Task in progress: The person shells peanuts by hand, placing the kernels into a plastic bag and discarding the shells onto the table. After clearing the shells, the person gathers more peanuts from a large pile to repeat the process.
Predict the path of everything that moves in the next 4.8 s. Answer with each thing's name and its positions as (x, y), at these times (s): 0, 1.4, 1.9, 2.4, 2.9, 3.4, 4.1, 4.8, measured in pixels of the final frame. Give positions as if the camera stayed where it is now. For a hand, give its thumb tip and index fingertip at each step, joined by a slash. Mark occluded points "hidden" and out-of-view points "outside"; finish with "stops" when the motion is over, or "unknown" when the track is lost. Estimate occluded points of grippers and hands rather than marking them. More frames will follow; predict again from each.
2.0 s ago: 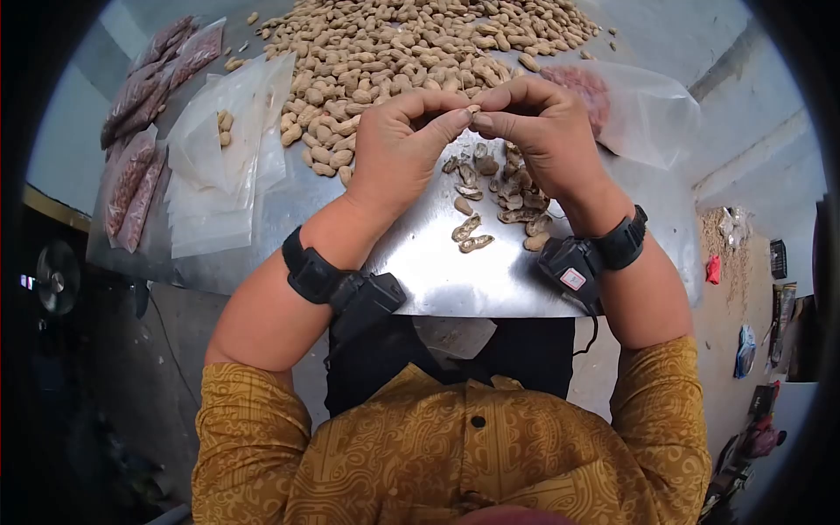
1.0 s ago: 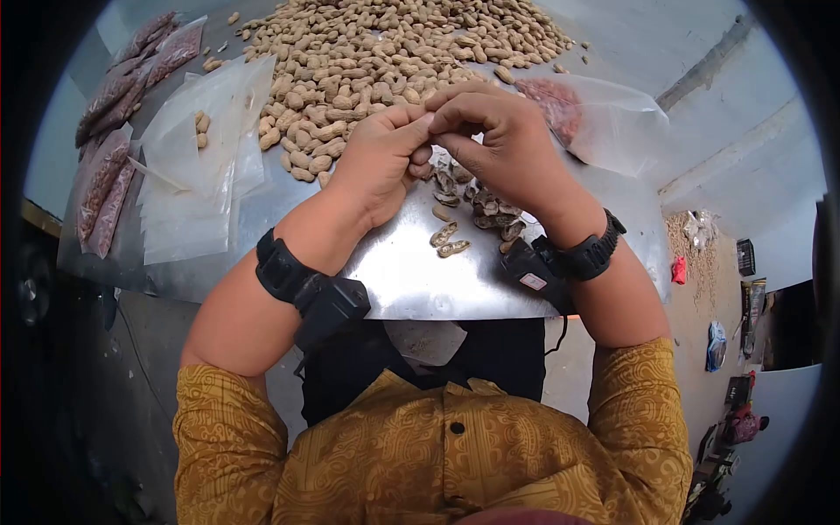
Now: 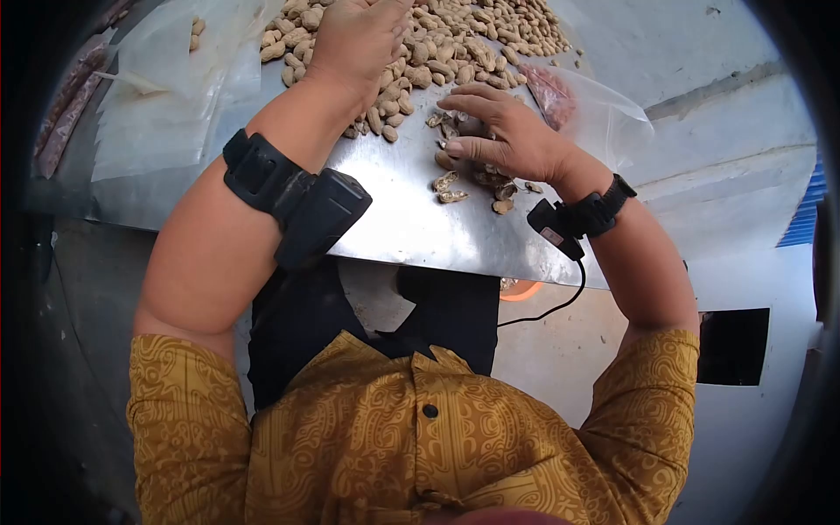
pile of empty peanut shells: (478, 164) (465, 184) (523, 189) (521, 185) (536, 190) (557, 199) hidden hidden
left hand: outside/(411, 9) outside/(418, 18) outside/(418, 28) (419, 1)/(422, 25) (418, 1)/(425, 19) (417, 3)/(425, 20) (408, 12)/(421, 11) (403, 11)/(404, 9)
right hand: (452, 151)/(447, 104) (448, 175)/(436, 144) (527, 166)/(514, 144) (513, 178)/(507, 151) (529, 191)/(527, 158) (549, 158)/(546, 142) (588, 204)/(585, 184) (634, 214)/(633, 208)

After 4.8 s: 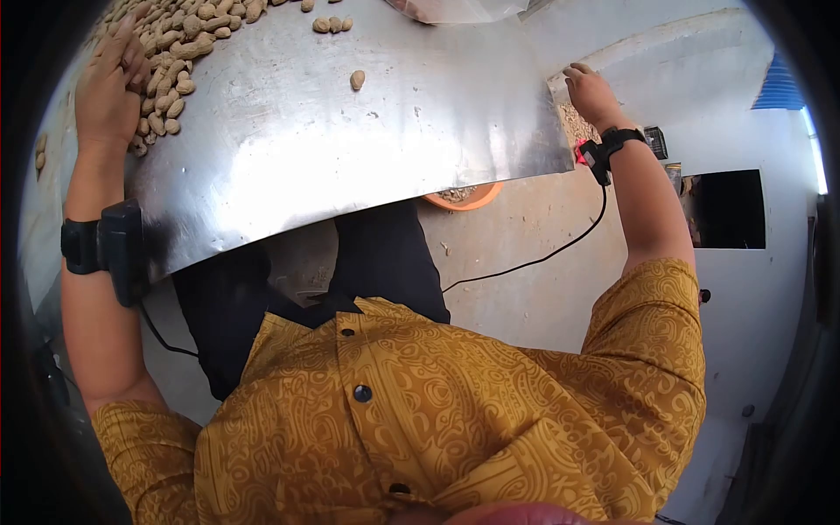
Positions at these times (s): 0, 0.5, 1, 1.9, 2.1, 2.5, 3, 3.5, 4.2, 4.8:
peanut shell piece: (357, 80) (357, 80) (481, 77) hidden hidden hidden hidden hidden hidden hidden
peanut pod: (336, 25) (336, 25) (336, 25) (336, 25) (322, 14) outside outside (248, 8) (245, 1) (238, 17)
right hand: (569, 78)/(566, 72) (403, 79)/(384, 60) (491, 73)/(485, 72) (428, 2)/(424, 4) (317, 2)/outside outside outside (240, 2)/outside (231, 2)/outside (239, 12)/outside

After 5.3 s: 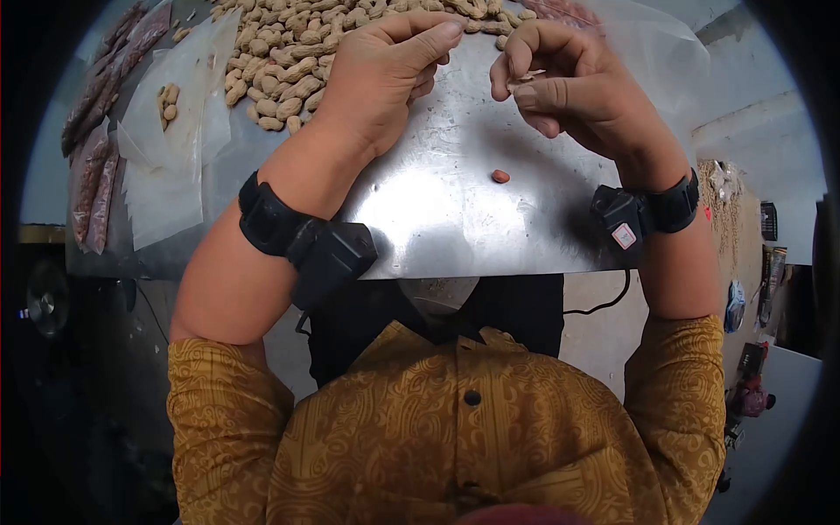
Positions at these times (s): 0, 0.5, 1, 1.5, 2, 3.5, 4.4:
peanut pod: (528, 77) (479, 56) (438, 42) hidden hidden hidden hidden
red peanut kernel: (500, 176) (475, 192) hidden hidden hidden hidden hidden
peanut pod: (523, 77) (523, 77) (523, 77) (523, 77) (523, 77) (458, 34) (470, 31)
left hand: (453, 28)/(465, 29) (454, 35)/(468, 39) (430, 31)/(450, 41) (433, 27)/(452, 22) (427, 17)/(455, 22) (459, 37)/(455, 29) (459, 30)/(459, 22)
right hand: (518, 90)/(517, 83) (491, 192)/(483, 173) (439, 59)/(440, 33) (768, 117)/(756, 94) (648, 95)/(641, 93) (469, 38)/(459, 46) (482, 19)/(465, 31)

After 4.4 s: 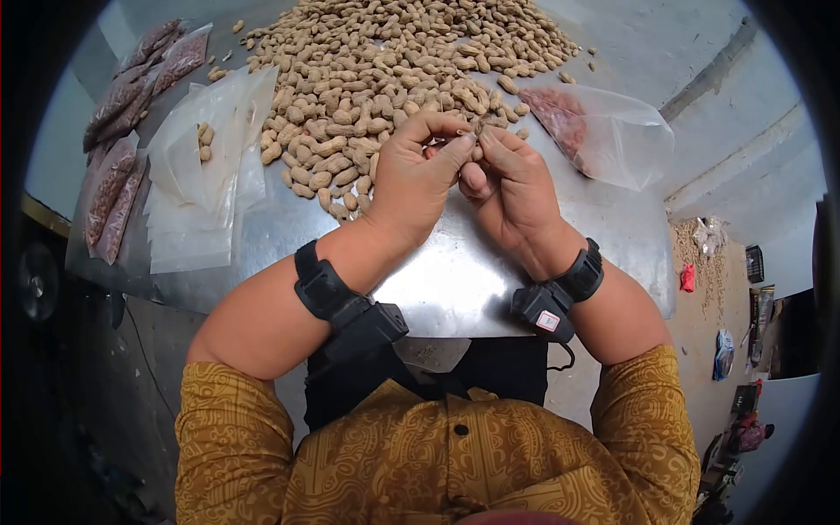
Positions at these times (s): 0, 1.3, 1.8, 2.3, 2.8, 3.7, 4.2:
peanut pod: (476, 138) (676, 113) hidden hidden hidden hidden hidden
peanut pod: hidden hidden hidden hidden (483, 132) (483, 159) (478, 148)
left hand: (469, 140)/(469, 132) (454, 130)/(467, 127) (455, 130)/(467, 123) (461, 137)/(472, 130) (468, 142)/(474, 124) (481, 169)/(480, 172) (465, 134)/(482, 143)
right hand: (487, 129)/(474, 141) (685, 134)/(672, 115) (694, 225)/(695, 222) (696, 194)/(694, 192) (506, 134)/(495, 119) (480, 172)/(475, 149) (486, 160)/(483, 136)

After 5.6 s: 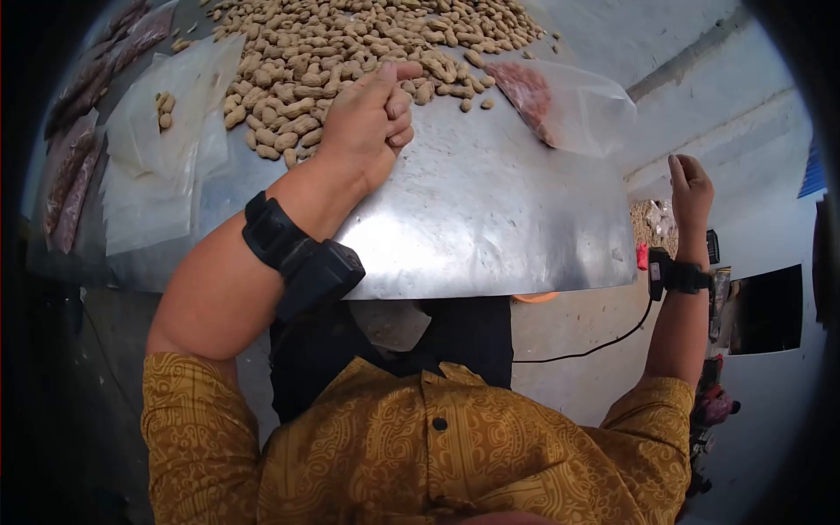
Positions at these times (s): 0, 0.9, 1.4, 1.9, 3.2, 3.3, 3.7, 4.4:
peanut pod: hidden (438, 74) (444, 89) (441, 104) (460, 96) (507, 91) (671, 181) hidden
left hand: (390, 65)/(417, 71) (423, 80)/(429, 72) (446, 97)/(447, 96) (438, 103)/(441, 115) (441, 106)/(457, 113) (449, 113)/(466, 110) (429, 90)/(445, 92) (396, 71)/(423, 76)
right hand: (673, 157)/(674, 159) (449, 62)/(445, 64) (451, 101)/(443, 80) (442, 116)/(432, 96) (476, 99)/(469, 78) (535, 96)/(531, 75) (679, 178)/(679, 167) (480, 85)/(477, 81)

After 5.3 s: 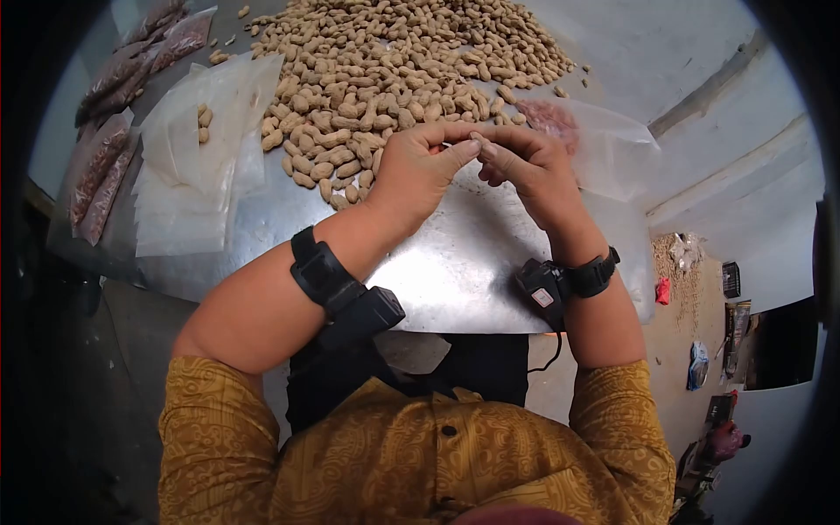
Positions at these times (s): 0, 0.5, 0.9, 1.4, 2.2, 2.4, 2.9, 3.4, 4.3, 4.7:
peanut pod: (476, 140) (482, 136) (488, 135) (461, 153) (624, 133) (710, 192) hidden hidden hidden hidden
peanut pod: hidden hidden hidden hidden hidden hidden hidden (497, 107) (486, 143) (479, 159)
left hand: (481, 146)/(480, 129) (476, 144)/(480, 138) (476, 136)/(481, 126) (446, 135)/(455, 142) (457, 148)/(474, 136) (454, 137)/(468, 128) (415, 98)/(444, 117) (492, 160)/(493, 203) (483, 149)/(486, 147) (484, 159)/(487, 156)
right hand: (484, 144)/(472, 142) (494, 140)/(481, 150) (501, 136)/(484, 134) (476, 160)/(471, 138) (628, 148)/(638, 130) (712, 199)/(718, 189) (669, 175)/(669, 161) (511, 119)/(503, 108) (491, 158)/(490, 140) (485, 170)/(472, 145)

